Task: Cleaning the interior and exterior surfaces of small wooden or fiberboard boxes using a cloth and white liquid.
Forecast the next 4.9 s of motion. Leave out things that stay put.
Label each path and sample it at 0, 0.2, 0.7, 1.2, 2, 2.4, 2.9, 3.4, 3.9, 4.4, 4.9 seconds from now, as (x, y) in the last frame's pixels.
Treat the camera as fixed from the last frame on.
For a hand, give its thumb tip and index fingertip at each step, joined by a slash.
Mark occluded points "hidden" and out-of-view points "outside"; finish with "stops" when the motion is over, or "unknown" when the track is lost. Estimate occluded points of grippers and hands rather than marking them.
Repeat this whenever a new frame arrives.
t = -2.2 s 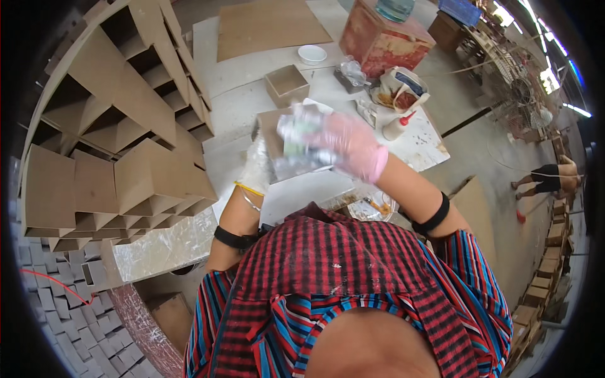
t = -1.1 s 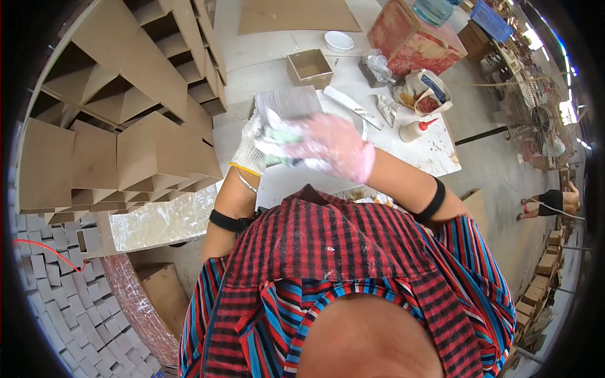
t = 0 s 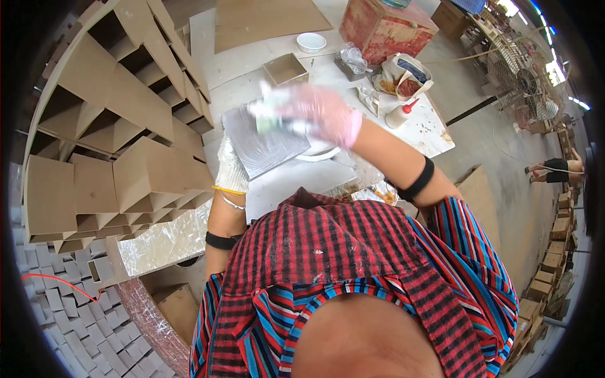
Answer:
small fiberboard box with whitish coating: (265, 139) (268, 138) (264, 127) (262, 134) (255, 130) (253, 115) (248, 117) (254, 132) (267, 137) (273, 132) (269, 138)
folded green cloth: (270, 115) (271, 75) (256, 152) (242, 175) (281, 102) (259, 145) (288, 100) (291, 126) (276, 101) (251, 91) (235, 115)
left hand: (229, 118)/(257, 106) (232, 126)/(254, 112) (231, 122)/(262, 114) (241, 122)/(262, 118) (224, 122)/(241, 108) (227, 115)/(240, 99) (222, 113)/(238, 94) (218, 120)/(239, 107) (228, 120)/(248, 106) (237, 118)/(261, 112) (233, 118)/(253, 114)
right hand: (289, 122)/(259, 111) (279, 93)/(259, 69) (279, 147)/(242, 151) (272, 163)/(228, 173) (287, 102)/(268, 76) (278, 162)/(253, 154) (306, 120)/(284, 100) (314, 130)/(285, 118) (293, 121)/(270, 96) (280, 103)/(258, 81) (267, 131)/(232, 121)

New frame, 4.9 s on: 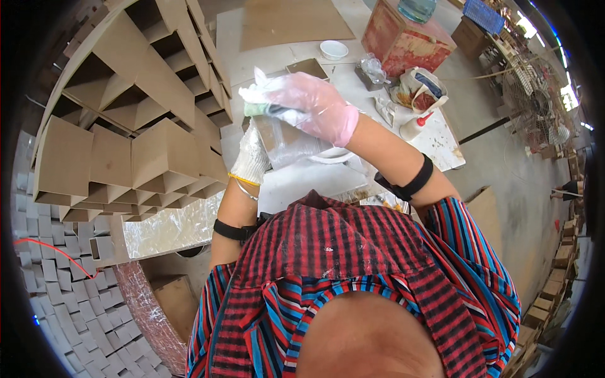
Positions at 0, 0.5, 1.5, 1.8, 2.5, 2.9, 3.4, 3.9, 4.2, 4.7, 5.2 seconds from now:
small fiberboard box with whitish coating: (286, 137) (273, 122) (279, 127) (274, 125) (276, 129) (282, 132) (295, 137) (297, 131) (289, 126) (290, 128) (292, 140)
folded green cloth: (259, 108) (270, 146) (295, 99) (304, 119) (267, 142) (305, 125) (278, 152) (317, 81) (323, 87) (282, 154) (274, 146)
left hand: (253, 114)/(272, 112) (240, 116)/(265, 108) (244, 107)/(266, 98) (240, 107)/(261, 98) (245, 110)/(268, 107) (248, 106)/(270, 103) (265, 108)/(294, 108) (268, 122)/(281, 116) (260, 115)/(279, 105) (268, 112)/(289, 110) (269, 115)/(288, 111)
right hand: (287, 127)/(256, 112) (294, 152)/(266, 148) (317, 115)/(297, 97) (325, 133)/(301, 112) (294, 147)/(255, 145) (327, 134)/(301, 116) (296, 161)/(269, 150) (321, 68)/(307, 61) (331, 79)/(314, 64) (307, 152)/(271, 147) (290, 144)/(262, 136)

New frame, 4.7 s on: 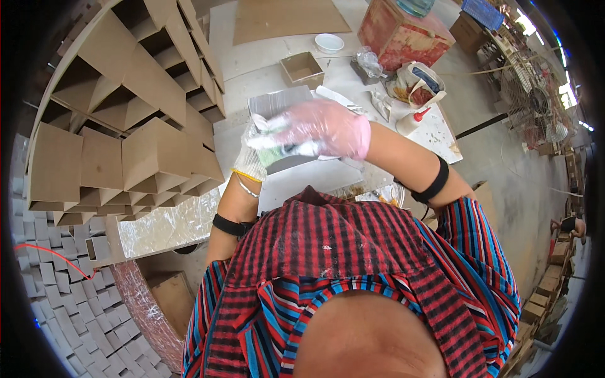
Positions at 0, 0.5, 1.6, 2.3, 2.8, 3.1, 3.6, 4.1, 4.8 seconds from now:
small fiberboard box with whitish coating: (284, 123) (285, 136) (289, 131) (288, 154) (279, 177) (274, 181) (263, 232) (225, 250) (150, 281)
folded green cloth: (274, 151) (266, 142) (312, 81) (279, 117) (260, 137) (301, 126) (267, 218) (193, 219) (155, 273)
left hand: (261, 107)/(282, 105) (261, 110)/(281, 106) (260, 121)/(279, 112) (251, 134)/(266, 129) (246, 157)/(266, 152) (271, 198)/(269, 174) (235, 228)/(244, 213) (220, 254)/(221, 241) (147, 280)/(144, 268)
right hand: (299, 148)/(262, 144) (283, 140)/(253, 132) (320, 68)/(303, 56) (302, 131)/(271, 101) (282, 138)/(254, 121) (308, 114)/(293, 91) (274, 218)/(253, 195) (213, 217)/(185, 212) (156, 272)/(144, 261)

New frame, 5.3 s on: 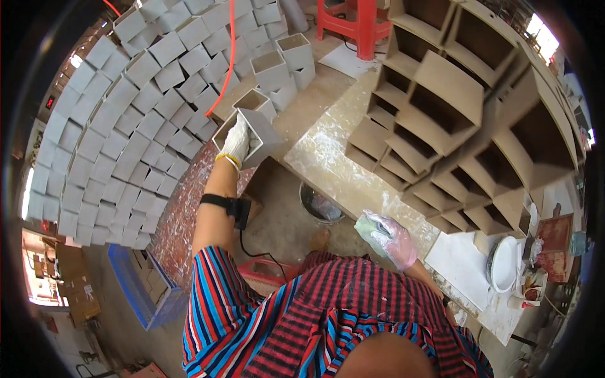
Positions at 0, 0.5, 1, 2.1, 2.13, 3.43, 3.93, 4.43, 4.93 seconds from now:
small fiberboard box with whitish coating: (249, 138) (243, 101) (243, 99) (259, 96) stops
folded green cloth: (373, 232) (357, 194) (355, 191) hidden hidden hidden hidden hidden hidden
left hand: (239, 111)/(257, 119) (246, 80)/(245, 87) (249, 81)/(251, 82) (426, 289)/(457, 254) (428, 290)/(458, 255) (449, 222)/(461, 177) (452, 227)/(463, 184) (456, 235)/(467, 193) (472, 242)/(482, 200)
right hand: (372, 235)/(370, 216) (358, 195)/(359, 178) (356, 190)/(358, 175) (470, 309)/(471, 291) (470, 311)/(471, 292) (438, 257)/(445, 232) (429, 247)/(436, 225) (437, 241)/(445, 218) (443, 239)/(450, 219)

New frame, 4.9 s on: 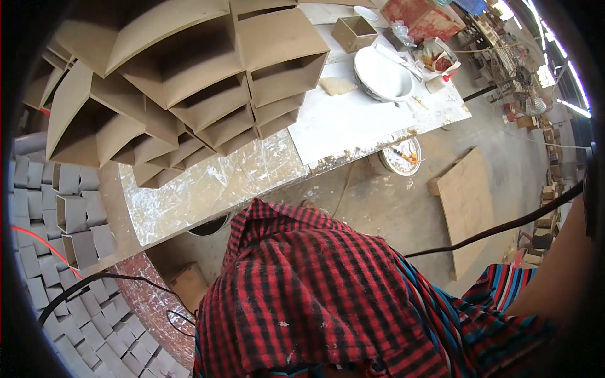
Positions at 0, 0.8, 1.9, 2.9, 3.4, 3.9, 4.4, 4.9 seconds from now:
small brown fiberboard box: (165, 24) (165, 24) (165, 24) (165, 24) hidden (308, 145) (336, 159) (333, 140)
folded green cloth: hidden hidden hidden (385, 137) (391, 157) (347, 106) (328, 97) (328, 97)
left hand: (141, 306)/(93, 241) (114, 311)/(62, 218) unknown
right hand: (245, 184)/(230, 155) (248, 166)/(230, 133) unknown

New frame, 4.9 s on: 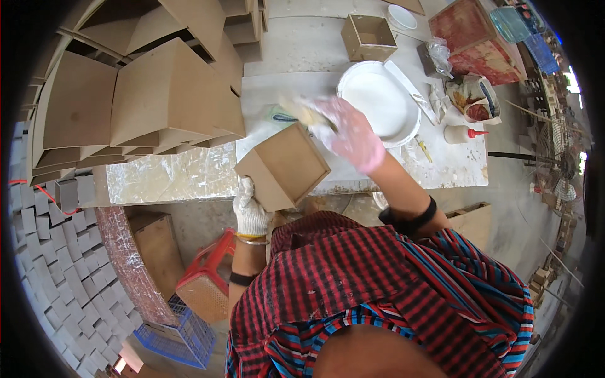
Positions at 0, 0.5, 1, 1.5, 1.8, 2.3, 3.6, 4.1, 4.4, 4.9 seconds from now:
small beige rag: (301, 112) (280, 155) (277, 162) (280, 183) (300, 187) hidden (279, 193) (279, 207) (249, 167) (288, 145)
left hand: (246, 179)/(253, 166) (254, 177)/(256, 160) (259, 170)/(257, 152) (258, 166)/(259, 151) (256, 169)/(254, 153) (254, 174)/(252, 159) (259, 175)/(258, 159) stops
right hand: (319, 125)/(302, 99) (293, 166)/(280, 146) (291, 161)/(279, 153) (293, 182)/(276, 182) (311, 182)/(300, 180) (319, 161)/(311, 159) (284, 184)/(272, 182) (289, 202)/(280, 200) (269, 159)/(251, 162) (301, 154)/(295, 143)

